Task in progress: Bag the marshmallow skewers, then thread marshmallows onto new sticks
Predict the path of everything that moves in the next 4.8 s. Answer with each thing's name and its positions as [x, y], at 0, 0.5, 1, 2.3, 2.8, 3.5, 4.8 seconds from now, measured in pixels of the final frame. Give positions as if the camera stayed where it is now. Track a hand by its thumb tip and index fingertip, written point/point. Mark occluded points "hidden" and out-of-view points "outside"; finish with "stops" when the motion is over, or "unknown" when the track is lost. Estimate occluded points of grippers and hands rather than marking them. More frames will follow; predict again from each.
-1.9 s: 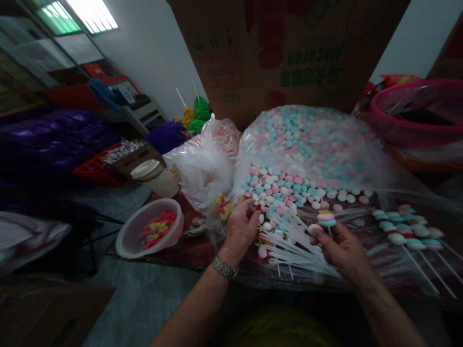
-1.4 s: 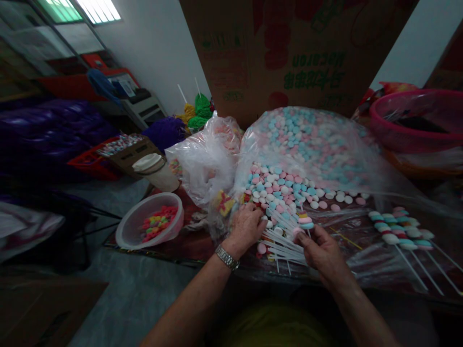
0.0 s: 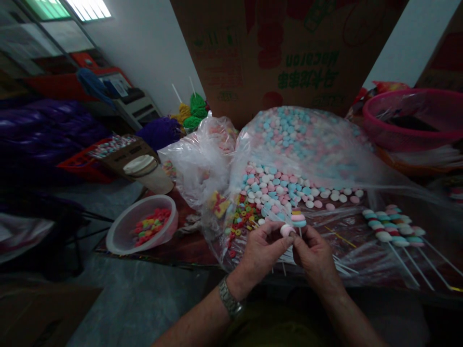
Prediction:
marshmallow skewer with blue base: [297, 231] [294, 245] [294, 246] [282, 247] [289, 241] [276, 242] [284, 237]
pink marshmallow: [287, 230] [278, 228] [276, 227] [277, 235] hidden hidden hidden
pale pink marshmallow: [284, 229] [275, 225] [274, 224] hidden hidden hidden hidden
left hand: [294, 237]/[290, 229] [282, 229]/[277, 223] [278, 230]/[277, 223] [279, 222]/[280, 230] [249, 219]/[252, 213] [238, 213]/[239, 215] [249, 210]/[251, 211]

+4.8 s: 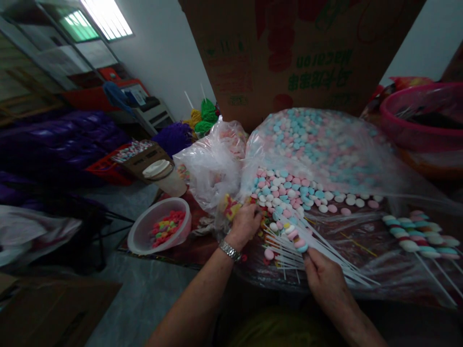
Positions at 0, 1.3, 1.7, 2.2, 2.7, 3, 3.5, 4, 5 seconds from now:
marshmallow skewer with blue base: [298, 241] [331, 208] [335, 205] [330, 223] [340, 224] [346, 230] [323, 248] [322, 249] [303, 244]
white marshmallow: hidden hidden [333, 216] [320, 235] [323, 234] [309, 232] [304, 229] [307, 232] hidden
left hand: [261, 212]/[263, 213] [290, 206]/[290, 200] [287, 215]/[285, 213] [316, 228]/[317, 226] [322, 230]/[326, 233] [316, 234]/[314, 232] [310, 236]/[309, 228] [302, 240]/[309, 230] [301, 224]/[301, 228]
right hand: [306, 254]/[298, 259] [329, 219]/[326, 218] [330, 214]/[331, 218] [322, 234]/[319, 233] [324, 232]/[321, 232] [331, 249]/[322, 247] [341, 269]/[330, 273] [345, 277]/[337, 285] [316, 269]/[305, 269]

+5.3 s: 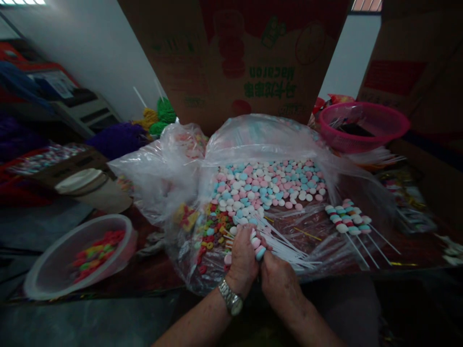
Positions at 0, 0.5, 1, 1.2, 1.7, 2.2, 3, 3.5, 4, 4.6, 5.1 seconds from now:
marshmallow skewer with blue base: [257, 246] [269, 241] [367, 216] stops
marshmallow skewer with white base: hidden hidden hidden [268, 223] [278, 198] [261, 218] [262, 238] [259, 245] [255, 246] [256, 252] [240, 264]
white marshmallow: hidden hidden hidden [228, 206] [219, 221] [245, 223] [245, 234] [244, 234] hidden hidden hidden
white marshmallow: hidden hidden hidden hidden hidden [249, 224] [247, 237] [245, 237] hidden hidden hidden
left hand: [255, 226]/[253, 232] [255, 220]/[256, 221] [229, 209]/[232, 202] [228, 208]/[231, 204] [224, 221]/[224, 220] [251, 226]/[250, 223] [252, 242]/[247, 232] [249, 241]/[249, 233] [254, 248]/[256, 238] [209, 251]/[213, 250] [218, 255]/[219, 254]
right hand: [267, 263]/[259, 263] [287, 258]/[277, 258] [291, 226]/[289, 233] [267, 230]/[268, 237] [274, 203]/[275, 207] [253, 221]/[259, 229] [272, 254]/[262, 242] [273, 261]/[263, 248] [270, 258]/[263, 256] [261, 259]/[258, 264] [250, 273]/[244, 280]

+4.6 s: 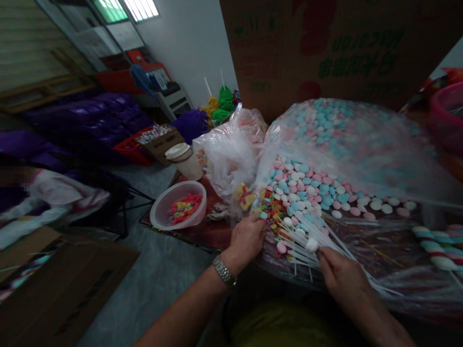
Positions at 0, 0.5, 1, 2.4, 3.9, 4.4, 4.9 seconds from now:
marshmallow skewer with white base: [313, 245] [294, 251] [299, 247] [341, 205] hidden [329, 248] [320, 250]
left hand: [264, 229]/[267, 229] [277, 236]/[277, 235] [267, 221]/[265, 228] [303, 211]/[305, 206] [322, 227]/[318, 219] [309, 228]/[311, 217] [311, 232]/[321, 222]
right hand: [320, 254]/[313, 258] [305, 264]/[297, 267] [310, 258]/[304, 263] [334, 212]/[332, 209] unknown

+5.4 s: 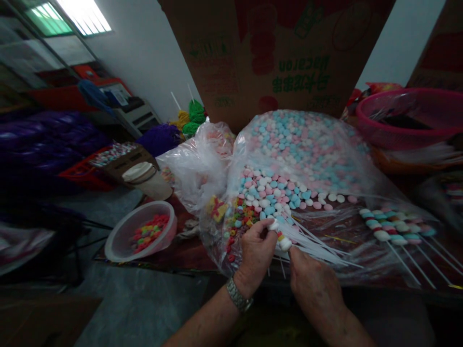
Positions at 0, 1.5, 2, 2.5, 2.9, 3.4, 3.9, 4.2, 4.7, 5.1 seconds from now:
marshmallow skewer with white base: [283, 241] [274, 255] [271, 259] [271, 252] [270, 251] [291, 221] [296, 199] [305, 215] [296, 232] [289, 246]
pink marshmallow: [255, 253] [255, 253] hidden hidden hidden [240, 245] [247, 230] [270, 223] [270, 227] [267, 230]
pink marshmallow: hidden hidden hidden hidden hidden hidden hidden [287, 227] [272, 231] [269, 233]
left hand: [273, 232]/[274, 222] [244, 237]/[245, 239] [258, 249]/[258, 247] [249, 233]/[247, 235] [257, 238]/[257, 236] [243, 230]/[248, 227] [250, 232]/[252, 232] [276, 223]/[275, 221] [276, 229]/[277, 226] [275, 233]/[273, 227]
right hand: [300, 261]/[291, 262] [284, 268]/[278, 274] [285, 271]/[279, 276] [284, 268]/[277, 272] [284, 268]/[278, 275] [294, 236]/[292, 234] [300, 205]/[301, 206] [291, 223]/[291, 222] unknown

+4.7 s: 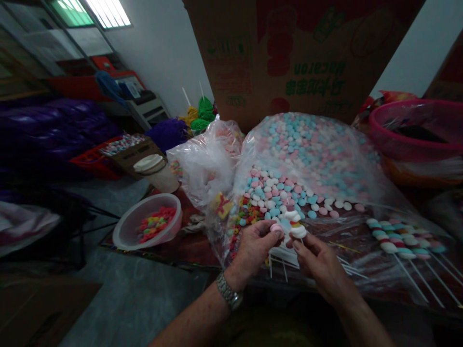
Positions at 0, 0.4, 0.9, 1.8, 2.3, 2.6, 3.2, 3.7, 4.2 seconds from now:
marshmallow skewer with white base: [303, 235] [295, 249] [293, 255] [276, 250] [279, 246] [413, 236] [408, 234] stops
white plastic stick: hidden hidden hidden hidden hidden hidden [299, 228] [309, 212] [296, 226]
blue marshmallow: hidden hidden hidden hidden hidden hidden hidden [266, 213] [282, 224]
left hand: [283, 230]/[284, 228] [282, 234]/[280, 228] [275, 237]/[277, 229] [273, 222]/[276, 228] [276, 220]/[277, 229] [246, 213]/[244, 213] [265, 219]/[270, 217] [269, 210]/[266, 210] [288, 225]/[286, 219]

